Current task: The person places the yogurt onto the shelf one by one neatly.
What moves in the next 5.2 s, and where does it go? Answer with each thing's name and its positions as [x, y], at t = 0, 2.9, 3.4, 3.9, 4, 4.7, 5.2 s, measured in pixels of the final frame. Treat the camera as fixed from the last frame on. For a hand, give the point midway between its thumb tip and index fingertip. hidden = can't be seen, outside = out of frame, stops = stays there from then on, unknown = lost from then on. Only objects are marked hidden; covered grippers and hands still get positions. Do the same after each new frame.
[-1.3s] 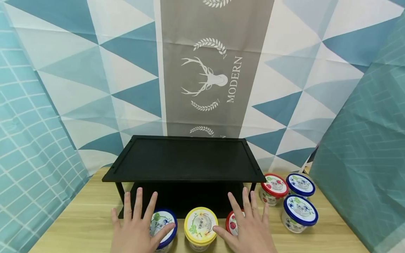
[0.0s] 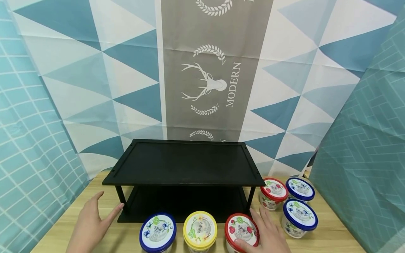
red-lidded yogurt tub: [242, 235] hidden hidden [253, 224] [254, 223] [258, 211] [260, 201]
left hand: [104, 201] [120, 190] stops

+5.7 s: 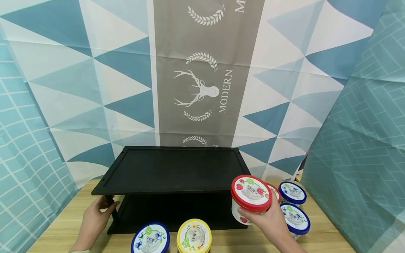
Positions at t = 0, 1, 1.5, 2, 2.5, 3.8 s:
red-lidded yogurt tub: [251, 197] [239, 182] [229, 174] [217, 166] [210, 164] [187, 159]
right hand: [249, 194] [235, 179] [226, 172] [214, 165] [207, 164] [183, 159]

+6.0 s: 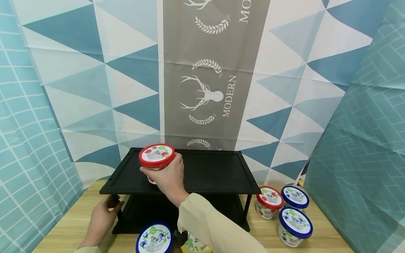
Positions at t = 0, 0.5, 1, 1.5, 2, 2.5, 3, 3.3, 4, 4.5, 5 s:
red-lidded yogurt tub: [157, 160] [153, 159] [147, 159] [146, 161] [148, 164] stops
right hand: [152, 159] [148, 158] [141, 158] [141, 160] [144, 164] [148, 168] unknown

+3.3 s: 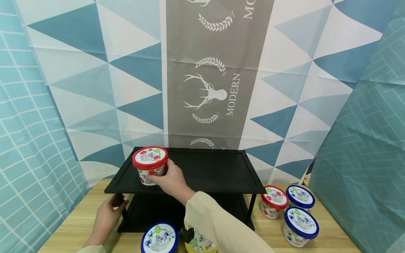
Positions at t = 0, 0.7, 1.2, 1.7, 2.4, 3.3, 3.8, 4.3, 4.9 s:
right hand: [147, 168] [169, 169] [189, 172] [199, 173] [210, 180] [230, 193] [234, 211] [232, 224] [226, 237]

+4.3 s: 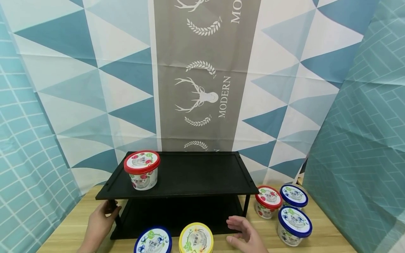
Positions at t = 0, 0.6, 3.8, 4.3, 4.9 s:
yellow-lidded yogurt tub: [196, 240] [196, 240] hidden hidden [208, 234]
right hand: [226, 226] [221, 240] unknown

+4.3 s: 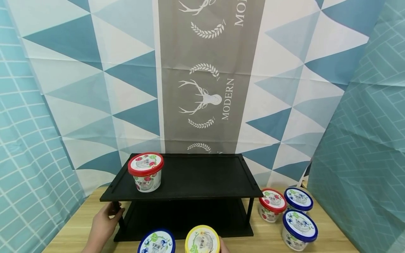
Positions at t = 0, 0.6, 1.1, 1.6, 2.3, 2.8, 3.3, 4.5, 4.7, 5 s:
yellow-lidded yogurt tub: hidden [211, 237] [217, 232] [222, 223] [226, 206] [227, 193] [230, 180] [221, 174] [219, 173] [216, 172]

